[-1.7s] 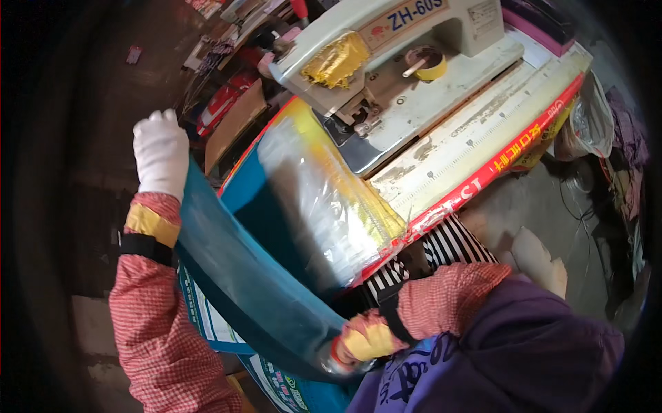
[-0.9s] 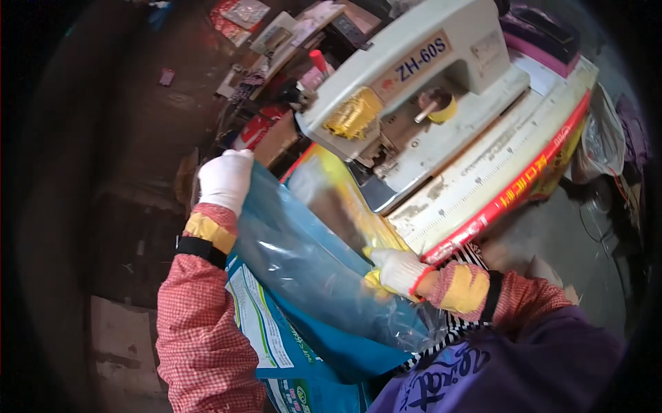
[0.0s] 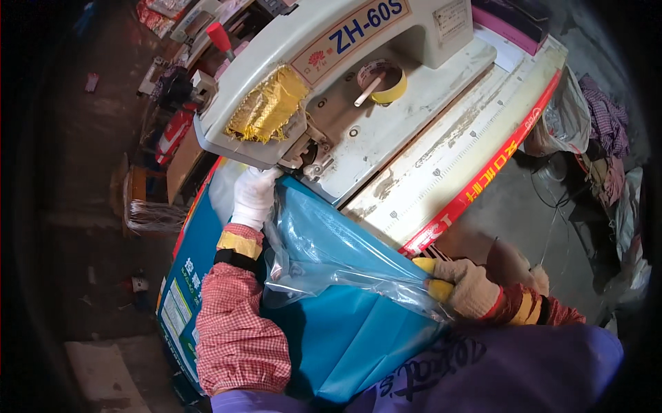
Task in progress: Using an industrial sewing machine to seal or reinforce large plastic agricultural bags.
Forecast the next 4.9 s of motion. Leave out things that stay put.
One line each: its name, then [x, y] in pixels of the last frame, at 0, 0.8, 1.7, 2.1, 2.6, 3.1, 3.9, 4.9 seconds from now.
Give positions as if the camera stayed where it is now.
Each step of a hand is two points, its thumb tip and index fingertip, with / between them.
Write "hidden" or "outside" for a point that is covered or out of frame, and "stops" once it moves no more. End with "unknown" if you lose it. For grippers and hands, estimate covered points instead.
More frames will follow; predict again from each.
teal fertilizer bag with clear liner: [331, 320] [307, 298] [248, 232] [241, 261] [255, 281] [252, 293] [220, 246] [248, 277]
left hand: [275, 173]/[279, 169] [253, 145]/[249, 132] [365, 336]/[313, 304] [326, 410]/[276, 405] [381, 380]/[368, 379] [385, 380]/[379, 377] [360, 330]/[323, 327] [281, 265]/[291, 252]
right hand: [426, 286]/[416, 275] [374, 255]/[378, 251] [312, 201]/[302, 197] [325, 178]/[326, 172] [356, 316]/[346, 303] [329, 230]/[332, 217] [320, 200]/[306, 198] [318, 226]/[325, 225]

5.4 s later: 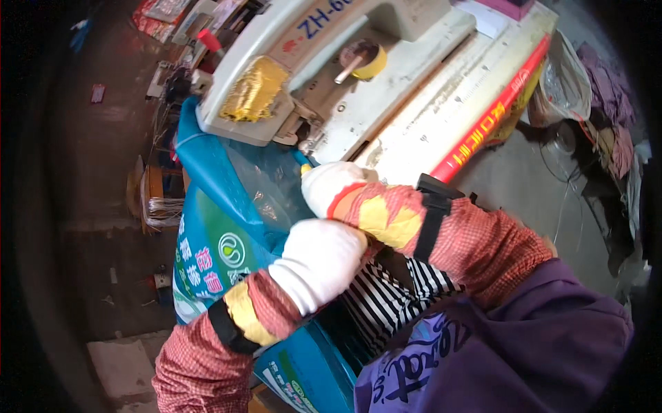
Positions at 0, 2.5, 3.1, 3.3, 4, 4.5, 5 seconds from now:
teal fertilizer bag with clear liner: [222, 235] [238, 397] [243, 394] [234, 412] outside [302, 390] [245, 384]
left hand: [353, 256]/[346, 255] outside/[315, 407] outside/[349, 408] outside/[340, 409] outside [369, 405]/[375, 407] [277, 296]/[266, 289]
right hand: [314, 186]/[322, 182] [320, 372]/[314, 370] [302, 296]/[300, 289] [312, 333]/[308, 330] [290, 329]/[285, 329] [326, 307]/[324, 301] [350, 315]/[342, 306]

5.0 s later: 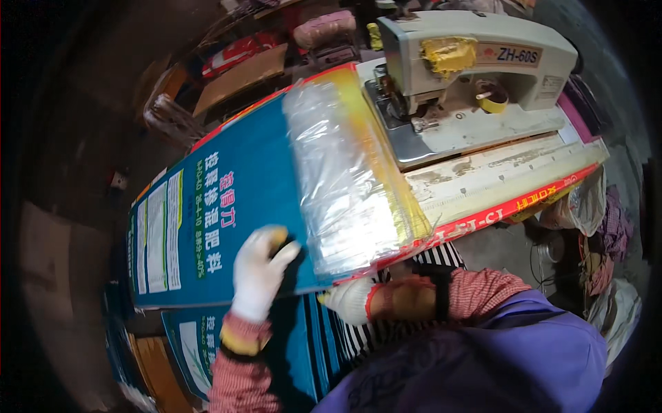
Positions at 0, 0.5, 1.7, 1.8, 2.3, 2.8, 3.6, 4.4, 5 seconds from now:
teal fertilizer bag with clear liner: [222, 217] [213, 211] [217, 237] [219, 242] [256, 272] [228, 285] [244, 237] [242, 254] [311, 288]
left hand: [296, 248]/[282, 236] [310, 188]/[292, 180] [219, 197]/[215, 200] [227, 253]/[222, 252] [261, 176]/[250, 146] [253, 150]/[261, 133] [267, 6]/[246, 14] [258, 16]/[253, 18] [352, 107]/[362, 97]
right hand: [340, 306]/[330, 295] [323, 143]/[325, 140] [303, 328]/[302, 319] [282, 285]/[274, 280] [238, 187]/[244, 166] [233, 257]/[232, 225] [372, 249]/[375, 231] [344, 216]/[339, 211] [473, 254]/[463, 249]

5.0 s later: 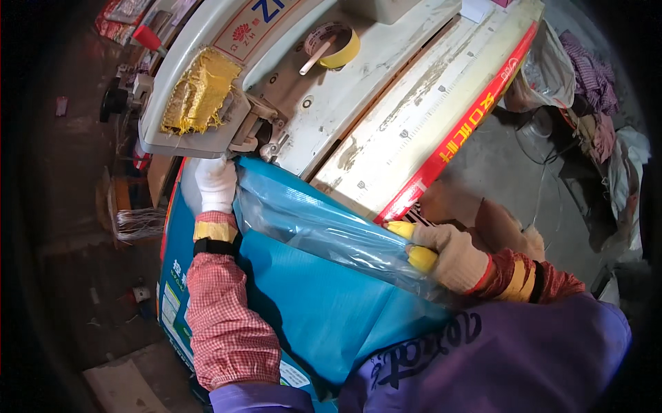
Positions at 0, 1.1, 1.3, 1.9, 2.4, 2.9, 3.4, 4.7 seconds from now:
teal fertilizer bag with clear liner: [321, 299] [255, 255] [241, 250] [216, 213] [226, 259] [208, 243] [215, 270] [193, 264]
left hand: [226, 160]/[226, 145] [169, 137]/[162, 126] [186, 158]/[180, 151] [364, 282]/[345, 218] [195, 186]/[199, 191] [262, 342]/[245, 341] [364, 361]/[357, 362] [338, 333]/[327, 331]
right hand: [408, 251]/[400, 244] [264, 190]/[275, 198] [267, 183]/[272, 177] [249, 177]/[253, 179] [252, 182]/[257, 183] [274, 191]/[267, 182] [311, 283]/[305, 264] [278, 197]/[271, 213]

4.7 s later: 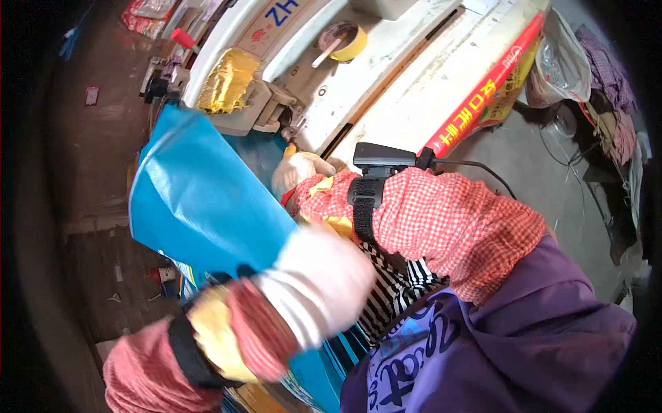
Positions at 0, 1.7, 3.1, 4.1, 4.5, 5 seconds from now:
teal fertilizer bag with clear liner: [212, 222] [208, 252] [152, 378] [228, 360] [230, 381] [236, 368]
left hand: [329, 294]/[320, 292] [327, 329]/[319, 323] [252, 341]/[199, 325] [309, 392]/[314, 387] [316, 374]/[317, 371] [342, 398]/[342, 397]
right hand: [291, 174]/[285, 188] [318, 180]/[325, 182] [232, 259]/[223, 257] [309, 279]/[301, 271] [292, 280]/[287, 276] [288, 257]/[287, 250]

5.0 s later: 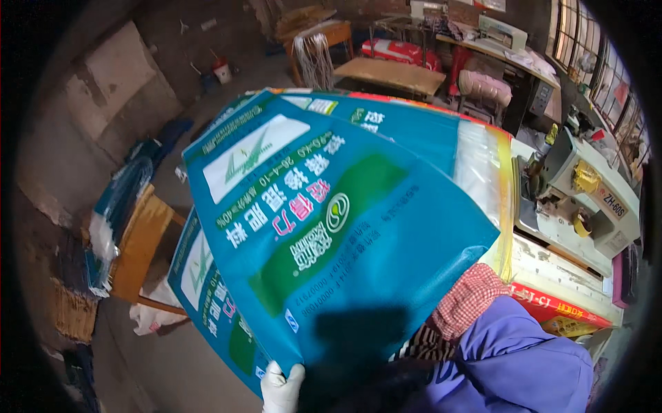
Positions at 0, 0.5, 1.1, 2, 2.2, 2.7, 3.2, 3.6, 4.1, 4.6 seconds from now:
teal fertilizer bag with clear liner: [326, 227] [323, 225] [229, 332] [284, 296] [328, 283] [328, 283] [328, 283] [328, 283] hidden hidden
teal fertilizer bag with clear liner: [367, 116] [367, 116] [367, 116] [367, 116] [367, 116] [367, 116] [376, 157] [372, 163] [354, 174] [364, 190]
left hand: [301, 367]/[291, 362] [277, 351]/[283, 335] [215, 379]/[217, 372] [265, 349]/[250, 350] [368, 279]/[349, 277] [450, 226]/[445, 222] [455, 207]/[447, 206] [381, 132]/[375, 137] [336, 129]/[325, 138] [399, 306]/[403, 298]
right hand: [402, 222]/[404, 218] [510, 281]/[495, 286] [392, 252]/[381, 236] [383, 281]/[379, 266] [401, 301]/[394, 287] [488, 248]/[476, 248] [440, 188]/[437, 202] [459, 198]/[461, 187] [430, 172]/[432, 165] [413, 156]/[418, 165]

